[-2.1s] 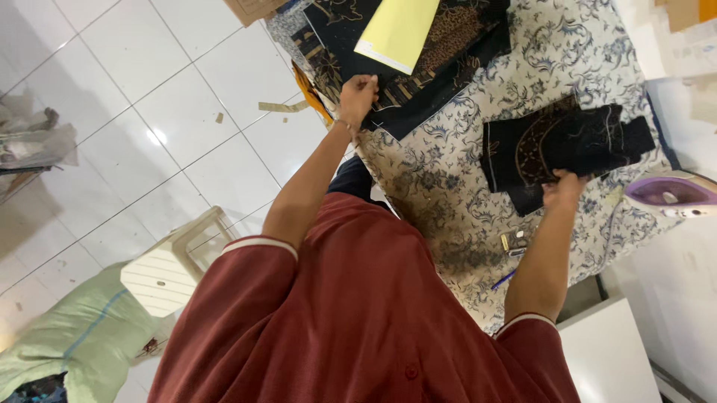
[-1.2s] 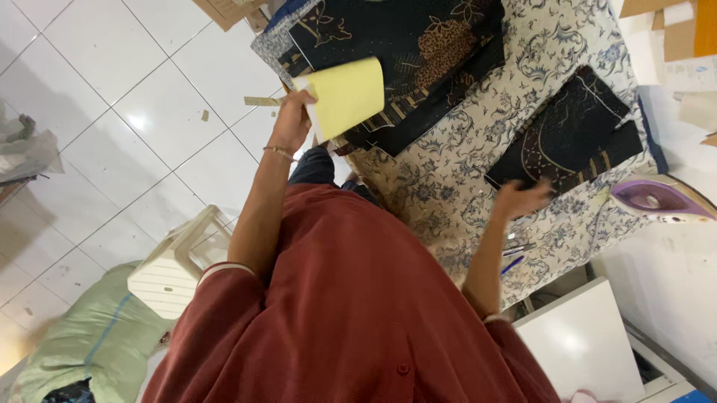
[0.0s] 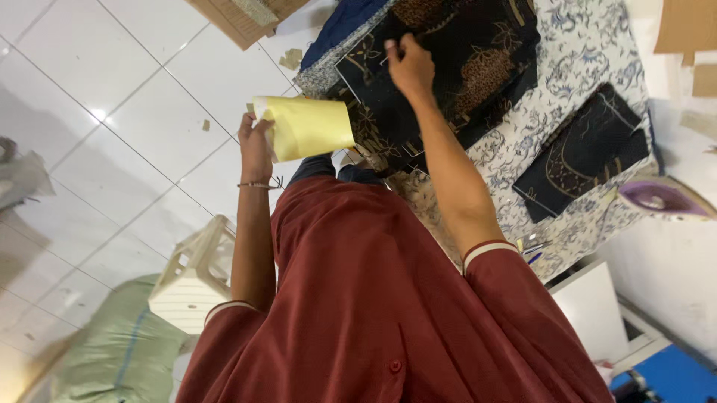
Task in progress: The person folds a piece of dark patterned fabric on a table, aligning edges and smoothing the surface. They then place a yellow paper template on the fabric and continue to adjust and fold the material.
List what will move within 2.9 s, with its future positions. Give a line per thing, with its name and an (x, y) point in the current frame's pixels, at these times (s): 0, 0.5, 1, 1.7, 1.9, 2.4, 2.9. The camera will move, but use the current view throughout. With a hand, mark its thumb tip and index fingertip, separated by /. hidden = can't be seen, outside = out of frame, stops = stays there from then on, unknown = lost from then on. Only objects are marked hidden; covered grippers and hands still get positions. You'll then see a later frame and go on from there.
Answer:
yellow paper template: (305, 127) (363, 116) (458, 207) (476, 218) (484, 230) (457, 208) (457, 208)
dark patterned fabric with chalk outline: (443, 62) (536, 154) (584, 318) (545, 278) (563, 291) (534, 283) (528, 272)
left hand: (269, 121)/(264, 114) (329, 93)/(326, 85) (436, 171)/(439, 165) (466, 180)/(472, 169) (473, 180)/(485, 168) (474, 238)/(466, 224) (485, 249)/(474, 223)
right hand: (393, 42)/(400, 50) (542, 178)/(548, 187) (573, 318)/(572, 326) (510, 300)/(525, 300) (479, 265)/(507, 262) (473, 232)/(490, 229) (495, 266)/(500, 264)

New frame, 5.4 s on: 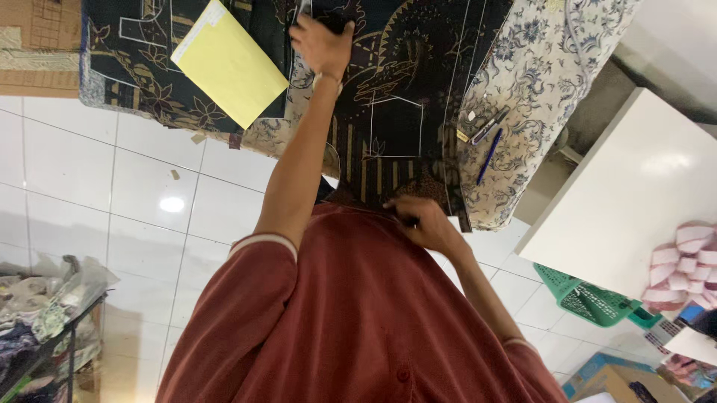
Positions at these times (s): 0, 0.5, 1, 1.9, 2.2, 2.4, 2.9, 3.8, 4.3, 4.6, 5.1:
yellow paper template: (230, 64) (230, 64) (230, 64) (202, 83) (234, 131) (250, 155) (206, 126) stops
dark patterned fabric with chalk outline: (401, 103) (391, 111) (358, 106) (343, 101) (345, 104) (341, 111) (335, 120) (316, 129) (328, 136) (333, 146) (338, 159)
right hand: (403, 222)/(399, 221) (383, 242)/(388, 237) (339, 230)/(344, 210) (334, 166)/(339, 155) (341, 169)/(347, 163) (340, 172)/(344, 162) (310, 182)/(303, 164) (280, 185)/(282, 176) (292, 182)/(293, 177) (313, 176)/(319, 179) (308, 202)/(304, 197)

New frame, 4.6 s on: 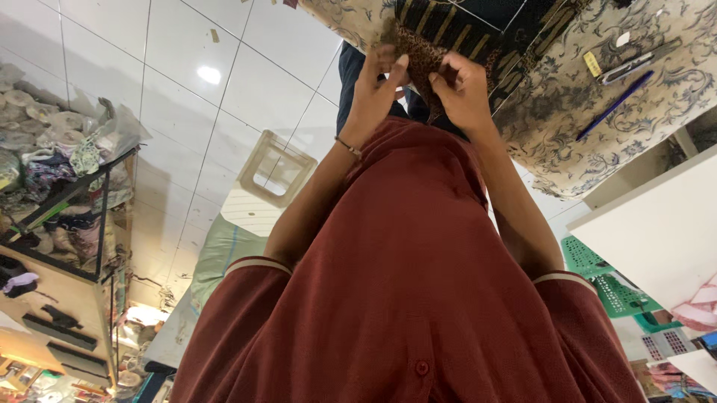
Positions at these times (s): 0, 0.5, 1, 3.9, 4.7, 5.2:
dark patterned fabric with chalk outline: (476, 36) (480, 57) (491, 65) (509, 32) (500, 21) (488, 23)
left hand: (404, 59)/(395, 42) (416, 81)/(421, 79) (459, 84)/(441, 87) (432, 52)/(423, 70) (424, 55)/(422, 56) (428, 43)/(422, 57)
right hand: (431, 74)/(438, 81) (420, 108)/(418, 99) (482, 91)/(481, 85) outside outside outside

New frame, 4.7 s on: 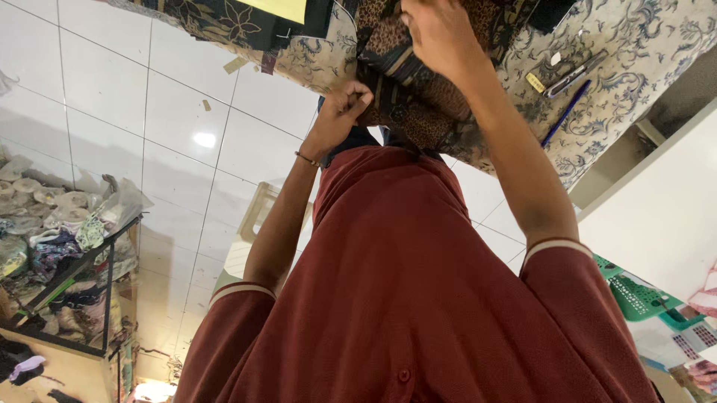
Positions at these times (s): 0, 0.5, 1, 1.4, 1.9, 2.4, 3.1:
dark patterned fabric with chalk outline: (431, 62) (427, 63) (432, 67) (429, 60) (423, 64) (421, 58) (415, 56)
left hand: (371, 98)/(370, 98) (374, 87)/(371, 99) (373, 80)/(365, 98) (381, 78)/(372, 79) (372, 90)/(371, 96) (371, 76)/(362, 96) (364, 78)/(359, 85)
right hand: (408, 18)/(412, 22) outside/(403, 6) (392, 26)/(396, 32) (389, 93)/(398, 98) unknown

